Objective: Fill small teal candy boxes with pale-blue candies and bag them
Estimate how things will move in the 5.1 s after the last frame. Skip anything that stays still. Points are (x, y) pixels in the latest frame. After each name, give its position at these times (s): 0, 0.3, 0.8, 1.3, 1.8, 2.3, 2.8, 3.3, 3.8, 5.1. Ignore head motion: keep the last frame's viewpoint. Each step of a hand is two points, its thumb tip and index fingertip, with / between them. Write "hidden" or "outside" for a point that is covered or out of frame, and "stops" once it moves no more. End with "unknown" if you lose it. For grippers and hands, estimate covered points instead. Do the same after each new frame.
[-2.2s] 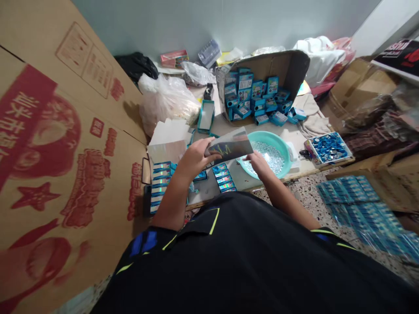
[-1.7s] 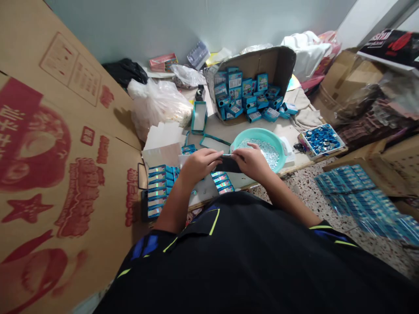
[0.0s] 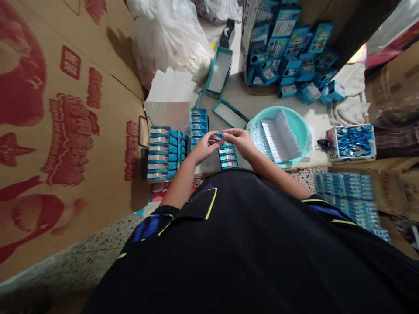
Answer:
left hand: (223, 144)/(220, 136) (224, 143)/(223, 143) (223, 143)/(222, 143) (221, 142)/(219, 142) (216, 136)/(213, 141) (219, 140)/(216, 143) (217, 142)/(216, 143) (215, 143)/(215, 145) (218, 136)/(217, 138) (217, 144)/(217, 144)
right hand: (221, 135)/(222, 135) (227, 127)/(230, 127) (228, 130)/(230, 129) (225, 133)/(224, 134) (215, 147)/(217, 142) (222, 147)/(223, 150) (226, 144)/(229, 150) (226, 143)/(231, 147) (232, 128)/(228, 126) (228, 142)/(224, 138)

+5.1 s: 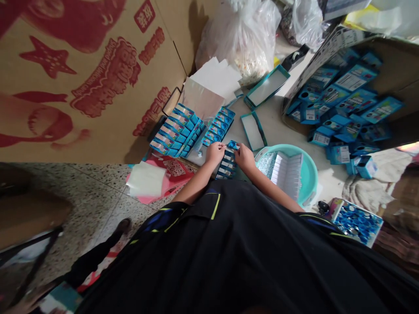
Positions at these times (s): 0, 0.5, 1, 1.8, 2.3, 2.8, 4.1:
holographic sticker sheet: (286, 174) (286, 174) (283, 176) (273, 172) (246, 143) (186, 140) (137, 175)
left hand: (227, 148)/(226, 148) (227, 149)/(226, 149) (220, 153)/(221, 152) (204, 160)/(202, 156) (235, 169)/(242, 160) (182, 157)/(151, 137) (151, 175)/(162, 165)
right hand: (237, 152)/(236, 146) (241, 154)/(238, 148) (282, 173)/(293, 165) (275, 178)/(284, 171) (257, 161)/(258, 153) (219, 157)/(212, 153) (173, 167)/(161, 169)

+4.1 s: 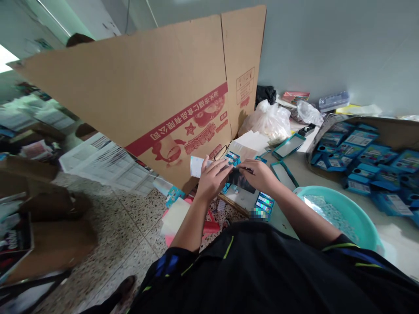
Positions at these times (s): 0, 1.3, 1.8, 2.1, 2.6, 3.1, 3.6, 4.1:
holographic sticker sheet: (219, 173) (332, 216) stops
small holographic sticker: hidden (252, 167) (270, 167) (259, 165) (261, 168) (268, 170) (269, 168) (270, 179)
left hand: (228, 173)/(235, 167) (261, 170)/(255, 169) (269, 164)/(260, 162) (261, 163)/(255, 163) (258, 164)/(254, 165) (264, 166)/(259, 167) (267, 163)/(260, 163) (265, 176)/(263, 174)
right hand: (241, 169)/(233, 171) (351, 232)/(363, 227) (278, 165)/(277, 167) (272, 163)/(272, 165) (278, 166)/(278, 171) (269, 169)/(270, 173) (273, 167)/(274, 171) (274, 181)/(273, 178)

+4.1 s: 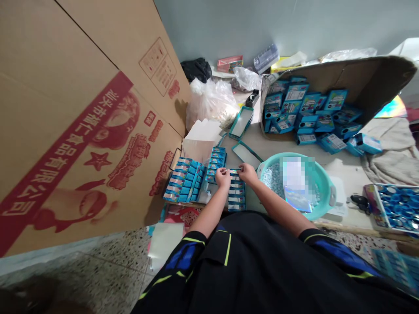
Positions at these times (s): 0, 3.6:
row of teal candy boxes: (178, 179) (237, 189)
left hand: (229, 170)/(226, 170) (246, 214)/(232, 203)
right hand: (238, 172)/(238, 168) (234, 161)/(238, 165)

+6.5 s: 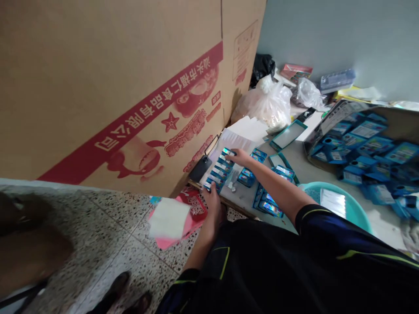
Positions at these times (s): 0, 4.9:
row of teal candy boxes: (219, 170) (247, 185)
right hand: (225, 157)/(229, 157) (247, 161)/(248, 160)

